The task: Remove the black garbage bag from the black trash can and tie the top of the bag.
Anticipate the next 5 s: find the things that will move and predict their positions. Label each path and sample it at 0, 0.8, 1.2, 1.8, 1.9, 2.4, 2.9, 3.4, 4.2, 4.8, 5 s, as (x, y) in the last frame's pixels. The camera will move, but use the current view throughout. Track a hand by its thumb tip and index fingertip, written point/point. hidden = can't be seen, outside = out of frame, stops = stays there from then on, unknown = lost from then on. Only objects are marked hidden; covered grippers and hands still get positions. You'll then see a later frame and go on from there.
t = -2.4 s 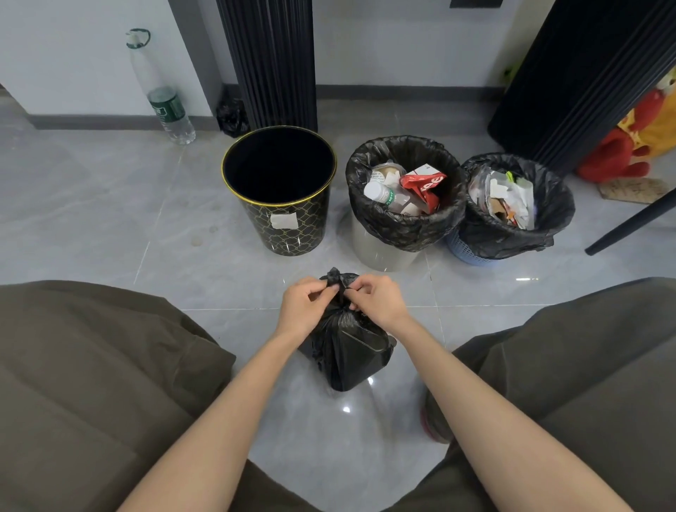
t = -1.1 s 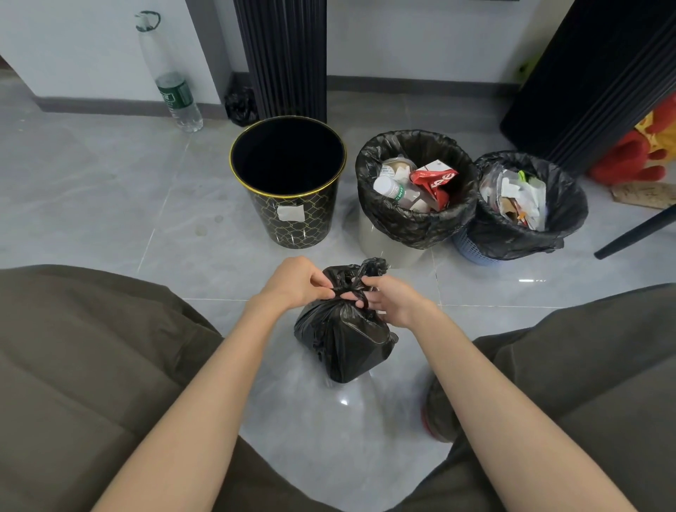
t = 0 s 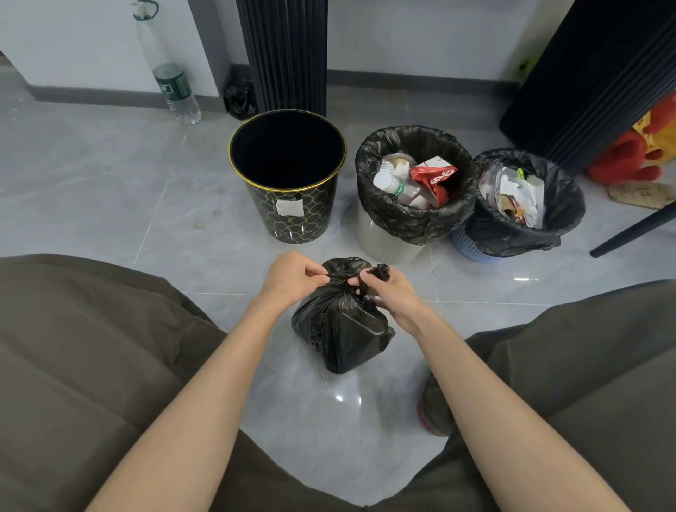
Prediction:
small black garbage bag: (342, 319) (345, 319) (346, 320) (347, 324) (347, 325) (351, 339) (338, 341) (333, 343) (343, 338) stops
left hand: (326, 277)/(326, 275) (331, 314)/(334, 308) (342, 287)/(341, 289) (336, 277)/(368, 270) (339, 278)/(364, 273) (354, 286)/(355, 283) (341, 295)/(343, 298) (345, 296)/(345, 291) (326, 288)/(331, 295) (339, 295)/(340, 298) (337, 293)/(334, 298)
right hand: (362, 273)/(356, 275) (349, 288)/(351, 285) (362, 297)/(362, 291) (373, 300)/(368, 281) (372, 301)/(368, 284) (386, 307)/(376, 296) (371, 298)/(359, 288) (353, 296)/(354, 290) (365, 298)/(363, 293) (369, 301)/(370, 295) (369, 305)/(374, 300)

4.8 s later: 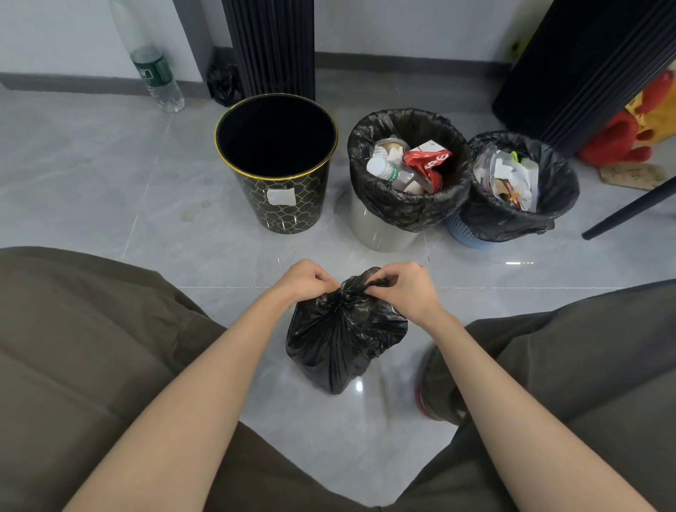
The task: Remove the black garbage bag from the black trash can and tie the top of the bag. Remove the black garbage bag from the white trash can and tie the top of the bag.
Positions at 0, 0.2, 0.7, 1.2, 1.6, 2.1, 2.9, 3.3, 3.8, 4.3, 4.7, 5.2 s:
small black garbage bag: (343, 331) (342, 332) (342, 331) (330, 327) (294, 287) (257, 243) (287, 241) stops
black garbage bag with red carton: (409, 168) (409, 168) (409, 168) (409, 168) (409, 168) (409, 168) (409, 168) (407, 167) (411, 205) (413, 212) (411, 215) (422, 204)
white trash can: (393, 213) (393, 213) (393, 213) (393, 213) (393, 213) (393, 213) (393, 213) (388, 212) (396, 242) (409, 232) stops
left hand: (335, 285)/(336, 288) (333, 283)/(330, 288) (323, 261)/(317, 266) (316, 300)/(306, 278) (280, 259)/(274, 240) (244, 214)/(240, 196) (301, 181)/(286, 144) (343, 179)/(335, 153) (354, 216)/(345, 210) (357, 225)/(360, 230) (359, 243)/(361, 242) (359, 212)/(354, 209)
right hand: (366, 290)/(367, 284) (366, 294)/(371, 289) (361, 315)/(375, 256) (336, 323)/(350, 268) (299, 281)/(319, 234) (265, 233)/(296, 195) (399, 206)/(396, 181) (412, 204)/(406, 191) (441, 250)/(426, 241) (474, 260)/(466, 260) (452, 266)/(446, 262) (517, 208)/(510, 213)

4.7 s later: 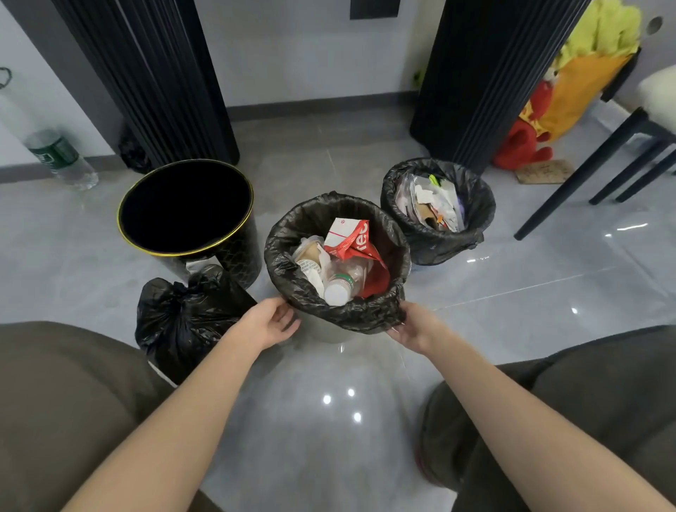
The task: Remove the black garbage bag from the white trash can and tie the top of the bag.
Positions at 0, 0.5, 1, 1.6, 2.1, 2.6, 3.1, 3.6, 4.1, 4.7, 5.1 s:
black garbage bag with red carton: (338, 263) (340, 256) (339, 251) (341, 250) (347, 247) (338, 250) (343, 241) (335, 253) stops
left hand: (290, 303)/(291, 302) (277, 277)/(275, 271) (259, 195)/(259, 223) (273, 221)/(277, 223) (276, 183)/(280, 181) (299, 197)/(282, 206) (284, 161)/(295, 162) (305, 221)/(313, 219) (339, 297)/(326, 255) (325, 256)/(323, 254) (309, 264)/(302, 261)
right hand: (392, 305)/(385, 302) (430, 244)/(425, 250) (398, 187)/(408, 210) (417, 222)/(411, 234) (400, 191)/(407, 204) (397, 203)/(401, 214) (404, 191)/(395, 190) (370, 229)/(358, 238) (373, 261)/(365, 260) (366, 273)/(386, 257) (381, 253)/(371, 256)

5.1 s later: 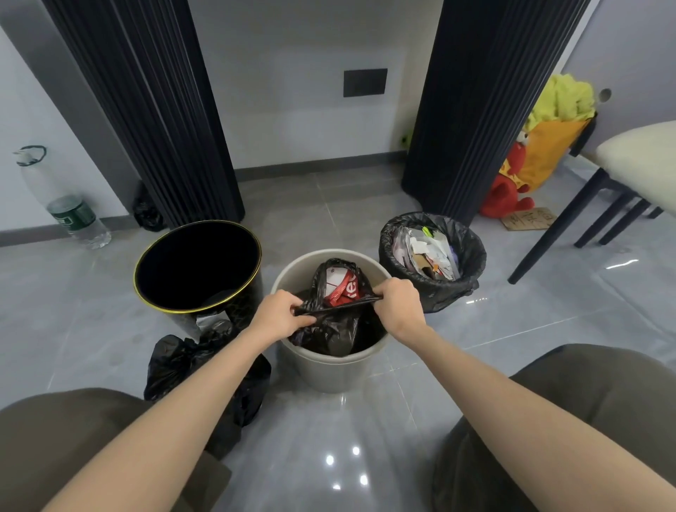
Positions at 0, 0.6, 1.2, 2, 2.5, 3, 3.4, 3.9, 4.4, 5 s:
black garbage bag with red carton: (339, 309) (334, 284) (353, 248) (232, 368) (322, 439) (336, 456) (330, 451) (327, 441) (323, 431) (323, 448)
white trash can: (334, 323) (334, 323) (334, 323) (334, 323) (334, 323) (334, 323) (334, 323) (347, 304) (322, 259) (327, 262)
left hand: (317, 318)/(310, 315) (306, 246)/(310, 240) (311, 193)/(311, 176) (223, 260)/(241, 256) (291, 378)/(292, 382) (297, 399)/(279, 400) (272, 365)/(269, 366) (270, 352)/(271, 354) (269, 339)/(270, 339) (271, 346)/(271, 345)
right hand: (384, 305)/(374, 308) (374, 246)/(362, 245) (398, 199)/(381, 171) (274, 269)/(253, 260) (336, 368)/(326, 361) (350, 399)/(354, 388) (349, 376)/(348, 343) (360, 337)/(349, 322) (327, 306)/(322, 270) (312, 391)/(329, 357)

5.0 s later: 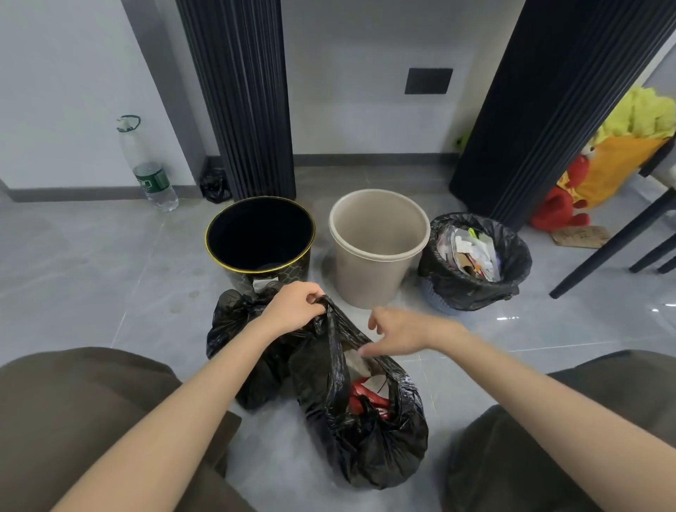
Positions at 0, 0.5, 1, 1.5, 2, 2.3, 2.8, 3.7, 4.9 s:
black garbage bag with red carton: (360, 401) (371, 359) (387, 349) (380, 349) (372, 345) (374, 345) (362, 351) (369, 350) (375, 361)
left hand: (324, 308)/(323, 307) (327, 288)/(331, 287) (325, 300)/(333, 298) (324, 295)/(332, 289) (306, 279)/(311, 270) (341, 296)/(321, 303) (311, 283)/(323, 301) (358, 330)/(352, 321) (336, 298)/(347, 312)
right hand: (357, 350)/(372, 327) (428, 295)/(418, 289) (370, 345)/(373, 281) (317, 355)/(330, 297) (333, 326)/(338, 339) (339, 321)/(340, 338) (354, 348)/(344, 314) (430, 293)/(423, 293) (428, 299)/(427, 305)

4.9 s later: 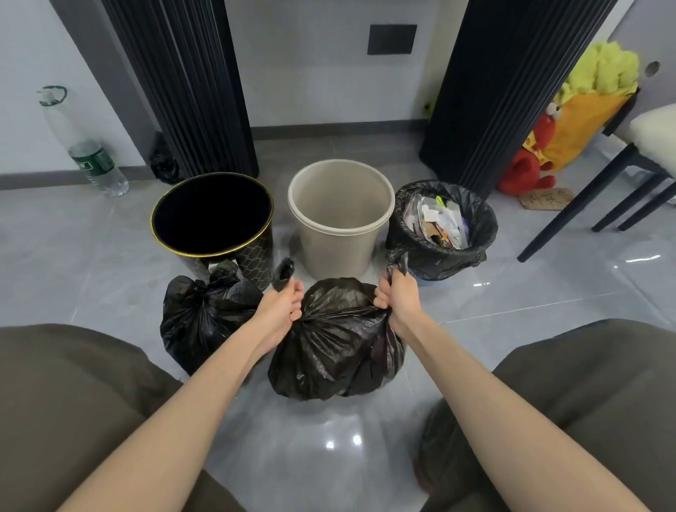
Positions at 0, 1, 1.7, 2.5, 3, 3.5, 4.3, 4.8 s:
black garbage bag with red carton: (337, 340) (325, 371) (321, 364) (325, 359) (325, 369) (322, 374) (318, 368) (320, 378)
left hand: (293, 278)/(304, 291) (318, 302)/(332, 314) (320, 296)/(312, 297) (321, 294)/(317, 298) (319, 310)/(324, 325) (319, 320)/(326, 337) (303, 330)/(314, 334) (318, 329)/(326, 324)
right hand: (390, 272)/(388, 278) (359, 319)/(352, 321) (329, 330)/(334, 340) (347, 290)/(340, 301) (355, 308)/(342, 318) (326, 324)/(324, 333) (332, 316)/(342, 339) (335, 325)/(318, 321)

